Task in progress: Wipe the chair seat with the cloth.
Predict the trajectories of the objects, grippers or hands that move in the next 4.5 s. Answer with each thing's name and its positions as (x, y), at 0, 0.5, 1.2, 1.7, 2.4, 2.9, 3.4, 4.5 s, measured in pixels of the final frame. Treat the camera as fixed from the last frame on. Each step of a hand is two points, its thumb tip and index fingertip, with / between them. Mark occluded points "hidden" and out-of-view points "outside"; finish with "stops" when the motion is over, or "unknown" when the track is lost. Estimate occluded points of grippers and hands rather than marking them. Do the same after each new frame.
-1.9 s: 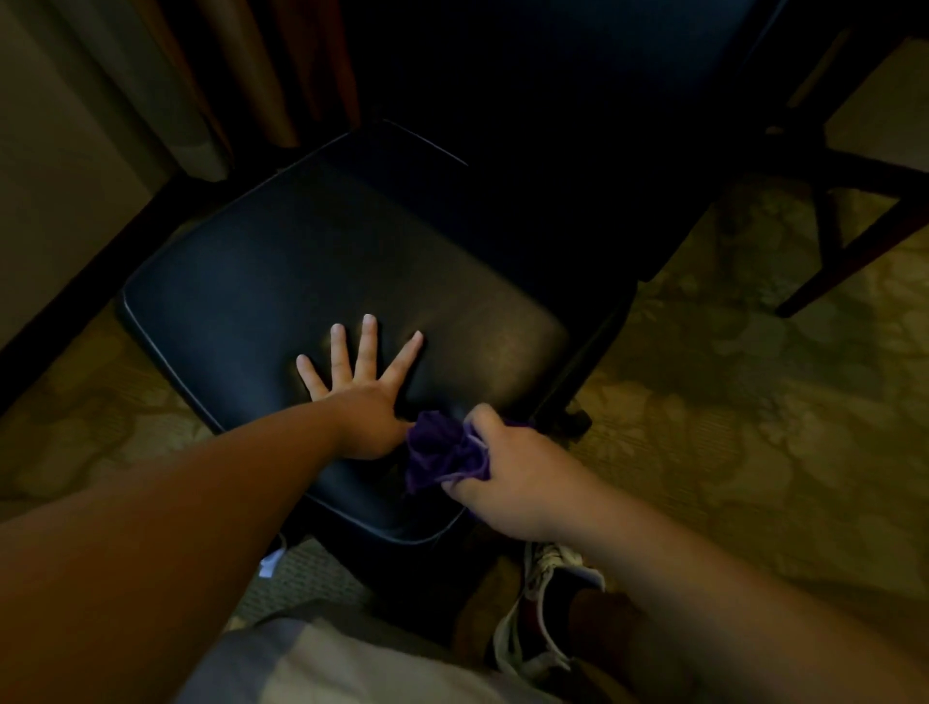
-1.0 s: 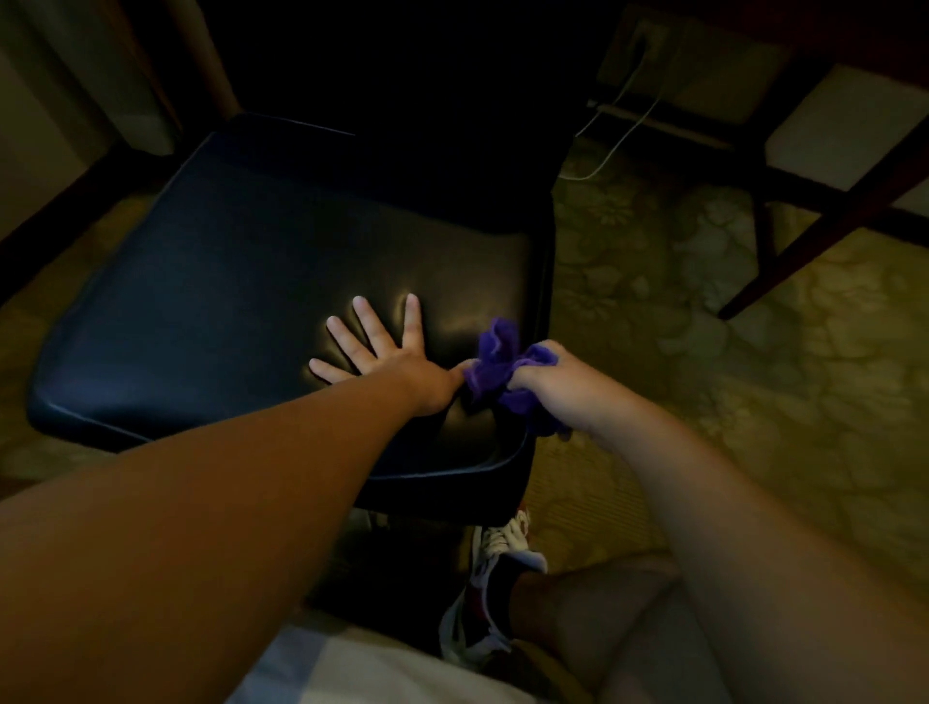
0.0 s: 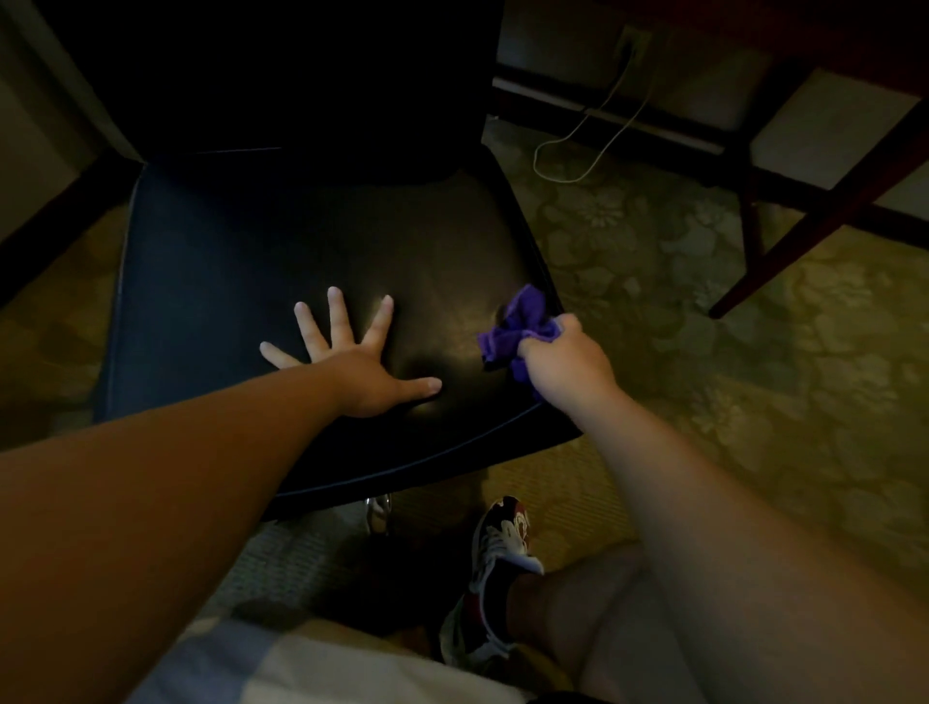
purple cloth: (520, 335) (527, 350) (519, 240) (584, 339) (384, 423) (545, 339) (352, 441) (321, 497)
black leather swivel chair: (334, 254) (331, 258) (341, 246) (328, 251) (328, 264) (327, 260) (331, 267) (304, 254)
left hand: (444, 388)/(391, 298) (442, 392)/(390, 301) (456, 381)/(397, 298) (451, 386)/(391, 299) (333, 406)/(342, 307) (333, 413)/(334, 324) (331, 413)/(331, 325) (412, 386)/(381, 319)
right hand: (523, 336)/(537, 326) (528, 355)/(537, 344) (526, 240)/(536, 235) (581, 348)/(597, 345) (386, 437)/(406, 424) (537, 358)/(564, 349) (351, 472)/(376, 451) (336, 505)/(340, 471)

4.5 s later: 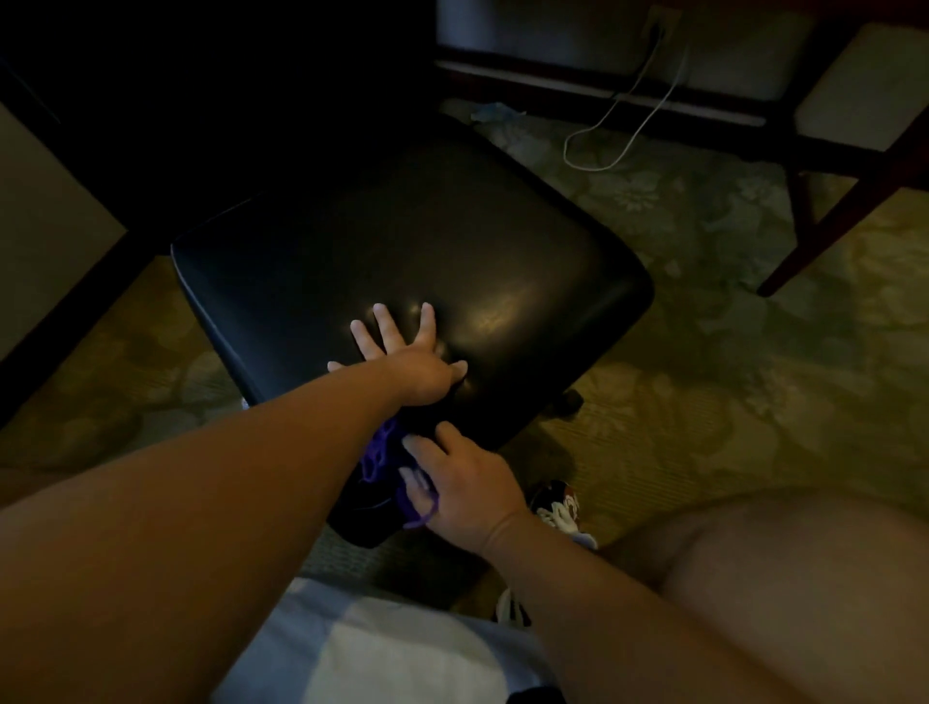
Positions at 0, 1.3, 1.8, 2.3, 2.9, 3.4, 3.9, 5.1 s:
purple cloth: (389, 463) (426, 452) (522, 370) (424, 406) (417, 369) (423, 390) (451, 368) (340, 408)
black leather swivel chair: (363, 247) (337, 252) (339, 263) (335, 274) (326, 278) (311, 283) (296, 291) (288, 305)
left hand: (464, 363)/(432, 303) (444, 393)/(452, 325) (394, 440)/(415, 343) (378, 429)/(402, 348) (406, 413)/(409, 366) (390, 430)/(389, 340) (314, 442)/(306, 344) (149, 450)/(116, 434)
right hand: (402, 470)/(404, 439) (442, 437)/(451, 415) (521, 375)/(537, 368) (430, 410)/(438, 384) (412, 385)/(426, 365) (427, 394)/(431, 363) (451, 369)/(476, 344) (353, 424)/(352, 379)

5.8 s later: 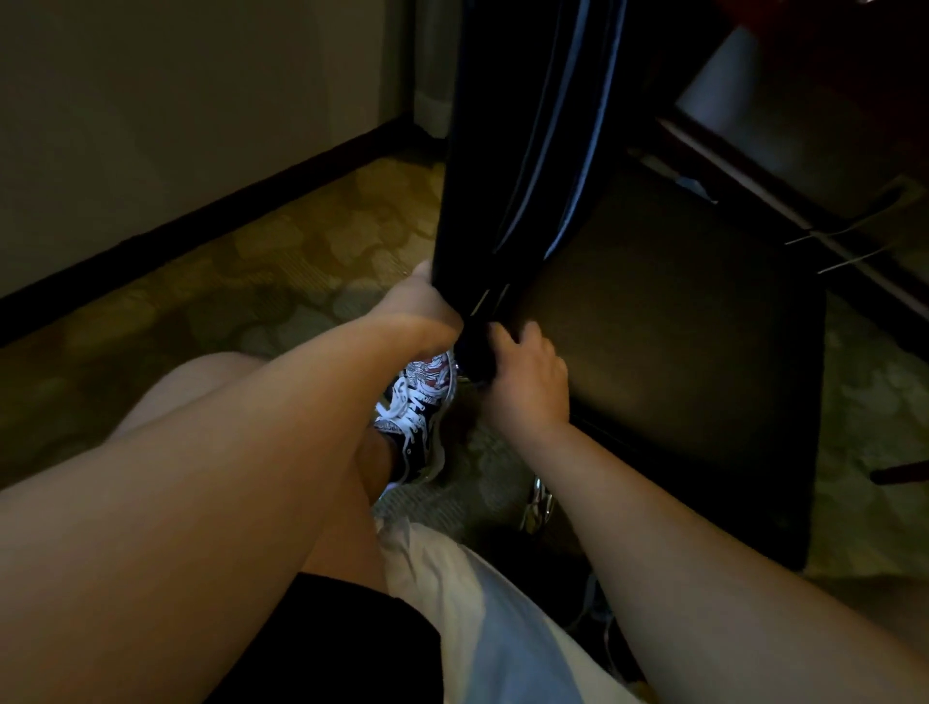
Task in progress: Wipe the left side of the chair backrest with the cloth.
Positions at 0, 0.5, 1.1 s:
purple cloth: (557, 408) (517, 396) (599, 439)
right hand: (486, 372)/(488, 325) (533, 416)/(522, 379) (607, 460)/(605, 429)

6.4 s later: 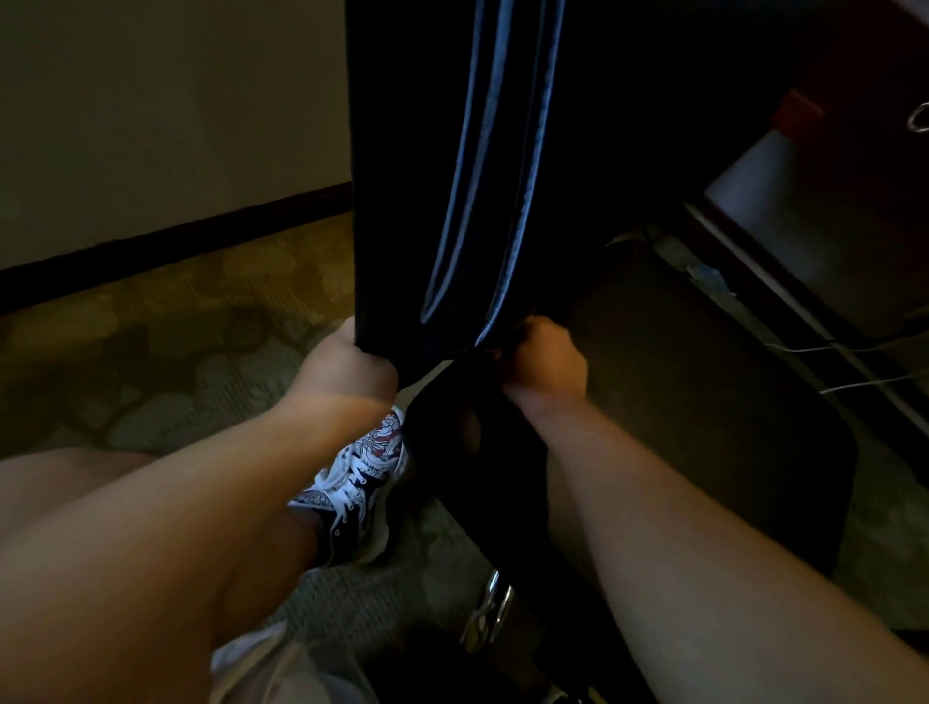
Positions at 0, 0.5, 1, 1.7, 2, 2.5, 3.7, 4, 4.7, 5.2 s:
purple cloth: hidden hidden hidden (625, 627) (686, 701) (551, 682) outside (493, 639) (568, 702) outside
black leather swivel chair: hidden hidden (592, 399) (609, 475) (645, 511) (740, 642) (737, 581) (703, 549) (693, 544) (718, 515)

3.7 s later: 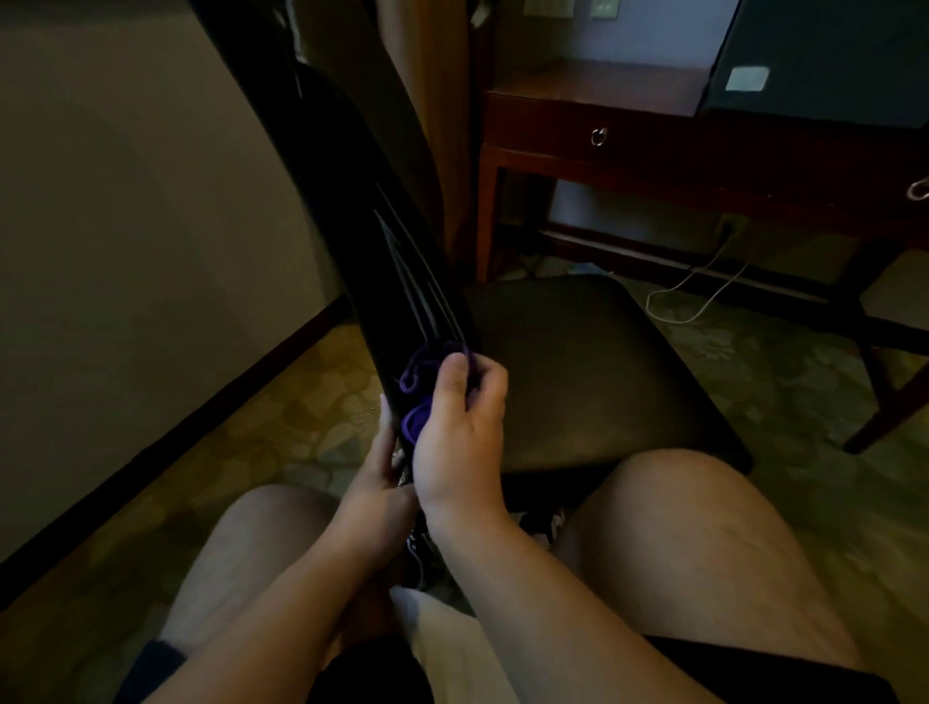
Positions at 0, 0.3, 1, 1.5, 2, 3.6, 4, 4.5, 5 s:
purple cloth: (428, 395) (452, 451) (446, 405) (449, 365) (459, 381) (439, 310) (364, 197) (434, 371) (417, 369)
black leather swivel chair: (501, 356) (493, 356) (488, 356) (488, 340) (490, 346) (508, 346) (500, 348) (488, 337) (493, 330)
left hand: (443, 485)/(396, 389) (426, 490)/(397, 382) (432, 488)/(401, 384) (443, 492)/(402, 398) (436, 475)/(397, 382) (449, 485)/(413, 410) (442, 493)/(421, 434) (442, 470)/(405, 391) (433, 474)/(394, 388)
right hand: (451, 357)/(451, 349) (456, 432)/(463, 424) (457, 382)/(467, 367) (445, 344)/(456, 327) (436, 381)/(464, 353) (432, 315)/(438, 291) (350, 193)/(364, 130) (411, 364)/(420, 328) (408, 349)/(418, 309)

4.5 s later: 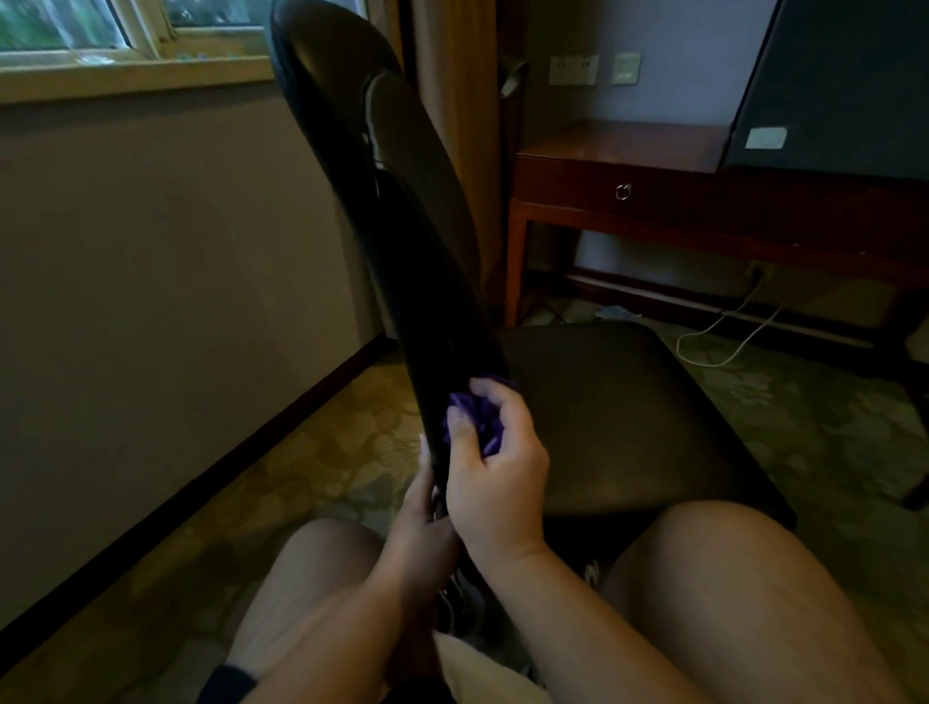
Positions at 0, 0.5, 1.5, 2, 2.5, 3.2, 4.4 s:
purple cloth: (476, 418) (462, 416) (445, 308) (505, 410) (475, 322) (505, 402) (492, 460)
black leather swivel chair: (523, 385) (527, 378) (559, 402) (530, 372) (575, 402) (519, 365) (533, 387)
left hand: (479, 512)/(444, 434) (470, 515)/(434, 431) (438, 481)/(455, 476) (444, 454)/(432, 416) (398, 294)/(395, 270) (394, 300)/(371, 273) (393, 299)/(367, 274)
right hand: (455, 411)/(464, 379) (454, 397)/(464, 362) (440, 285)/(457, 245) (497, 405)/(513, 377) (469, 314)/(488, 271) (506, 387)/(516, 370) (502, 444)/(511, 425)

